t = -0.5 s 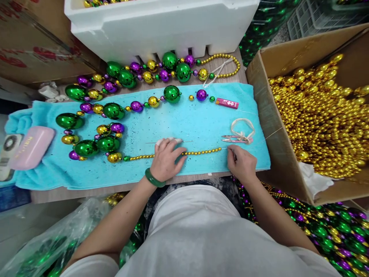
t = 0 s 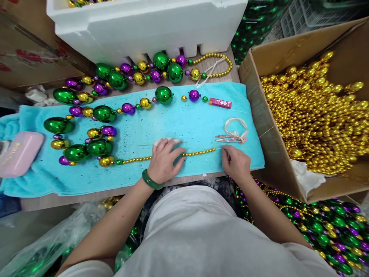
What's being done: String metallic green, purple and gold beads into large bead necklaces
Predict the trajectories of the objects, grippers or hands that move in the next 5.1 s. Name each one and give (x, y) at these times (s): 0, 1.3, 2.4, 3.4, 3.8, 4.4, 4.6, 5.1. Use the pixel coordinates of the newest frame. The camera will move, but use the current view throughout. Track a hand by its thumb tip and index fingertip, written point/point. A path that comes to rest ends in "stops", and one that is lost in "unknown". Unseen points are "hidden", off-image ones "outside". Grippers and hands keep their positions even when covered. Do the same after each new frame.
green, purple and gold bead necklace: (99, 146) (107, 147) (94, 151) stops
thread snips with white loop: (232, 137) (232, 137) (232, 137) (232, 136) (233, 133) (223, 155) (219, 154) (216, 155)
left hand: (184, 158)/(185, 152) (194, 157)/(195, 155) (181, 151)/(185, 149) (204, 138)/(201, 139) (206, 134)/(201, 134) (212, 132)/(207, 133) (212, 134)/(209, 136) (211, 138)/(211, 139)
right hand: (225, 150)/(222, 149) (225, 151)/(221, 150) (217, 148)/(213, 149) (235, 145)/(230, 143) (232, 140)/(230, 140) (219, 154)/(212, 152) (213, 151)/(208, 150) (217, 142)/(209, 145)

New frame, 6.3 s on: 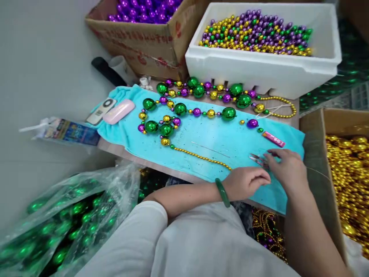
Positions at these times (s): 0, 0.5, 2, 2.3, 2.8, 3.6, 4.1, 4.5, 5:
green, purple and gold bead necklace: (166, 129) (173, 133) (171, 129) (171, 129) (170, 130) (175, 131) (183, 131) (186, 132) (188, 129)
left hand: (271, 183)/(274, 187) (265, 190)/(269, 197) (247, 159)/(248, 161) (252, 166)/(255, 170) (245, 161)/(247, 164) (267, 130)/(258, 131) (287, 135)/(276, 135) (282, 143)/(270, 141) (273, 135)/(262, 135)
right hand: (267, 156)/(267, 154) (250, 164)/(243, 159) (268, 136)/(264, 134) (266, 136)/(264, 135) (270, 128)/(268, 131) (264, 135)/(261, 136) (281, 136)/(275, 137) (278, 135)/(273, 136) (268, 166)/(263, 160)

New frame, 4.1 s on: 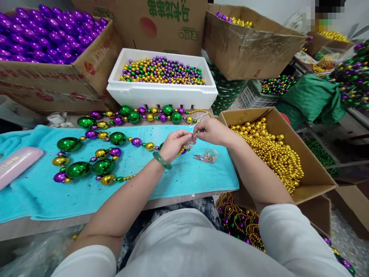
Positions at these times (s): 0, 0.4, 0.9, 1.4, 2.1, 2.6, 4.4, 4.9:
green, purple and gold bead necklace: (110, 160) (113, 160) (115, 156) (117, 155) (118, 154) (116, 155) hidden hidden
thread snips with white loop: (206, 158) (206, 158) (200, 157) (203, 155) (197, 154) (206, 155) (213, 162) (213, 162)
left hand: (195, 135)/(193, 137) (196, 140)/(193, 142) (191, 137)/(188, 139) (187, 133)/(184, 134) (192, 141)/(189, 143) (187, 138)/(186, 139) unknown
right hand: (196, 136)/(194, 138) (195, 135)/(194, 137) (206, 159)/(202, 156) (203, 158)/(198, 154) (196, 141)/(190, 148) (205, 151)/(206, 151) unknown

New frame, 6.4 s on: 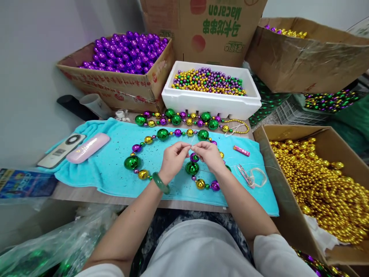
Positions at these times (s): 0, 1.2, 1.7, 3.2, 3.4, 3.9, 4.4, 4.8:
left hand: (190, 147)/(191, 149) (197, 147)/(195, 148) (194, 152)/(195, 153) (192, 151)/(196, 150) (193, 153)/(195, 153) (194, 150)/(197, 147) (194, 152)/(193, 156) (193, 148)/(190, 151)
right hand: (189, 146)/(193, 150) (200, 149)/(200, 151) (197, 146)/(196, 149) (198, 147)/(197, 150) (199, 146)/(195, 148) (196, 149)/(197, 151) (196, 150)/(194, 153) (193, 153)/(192, 154)

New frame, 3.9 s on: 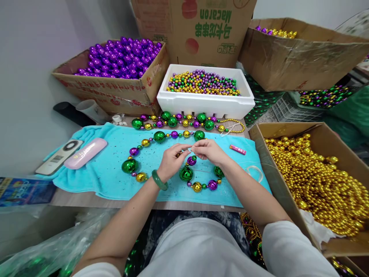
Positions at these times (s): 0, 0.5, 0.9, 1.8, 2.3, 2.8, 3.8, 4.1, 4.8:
left hand: (189, 151)/(192, 147) (189, 153)/(188, 157) (189, 148)/(186, 152) (182, 148)/(185, 148) (173, 148)/(174, 151) (180, 145)/(180, 147) (191, 154)/(189, 157) (196, 162)/(197, 163) (196, 159)/(197, 161)
right hand: (191, 149)/(192, 151) (192, 151)/(190, 153) (189, 154)/(188, 155) (185, 151)/(186, 152) (202, 149)/(203, 149) (196, 140)/(200, 140) (199, 143)/(203, 143) (193, 147)/(197, 147) (200, 144)/(205, 143)

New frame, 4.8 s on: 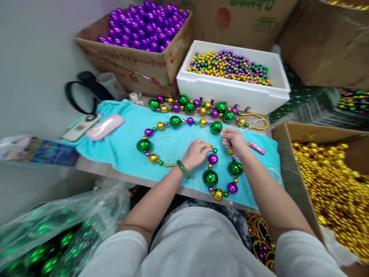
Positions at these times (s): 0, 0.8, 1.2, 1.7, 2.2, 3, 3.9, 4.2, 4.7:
left hand: (211, 151)/(212, 153) (199, 140)/(198, 143) (200, 141)/(199, 143) (201, 140)/(199, 144) (209, 150)/(206, 154) (196, 144)/(196, 143) (205, 150)/(204, 151) (205, 156)/(206, 157) (209, 156)/(207, 155)
right hand: (219, 136)/(223, 135) (214, 136)/(218, 136) (212, 139)/(216, 138) (214, 140)/(217, 139) (215, 141)/(218, 140) (211, 141)/(215, 140) (211, 141)/(216, 140) (209, 139)/(213, 139) (212, 135)/(216, 136)

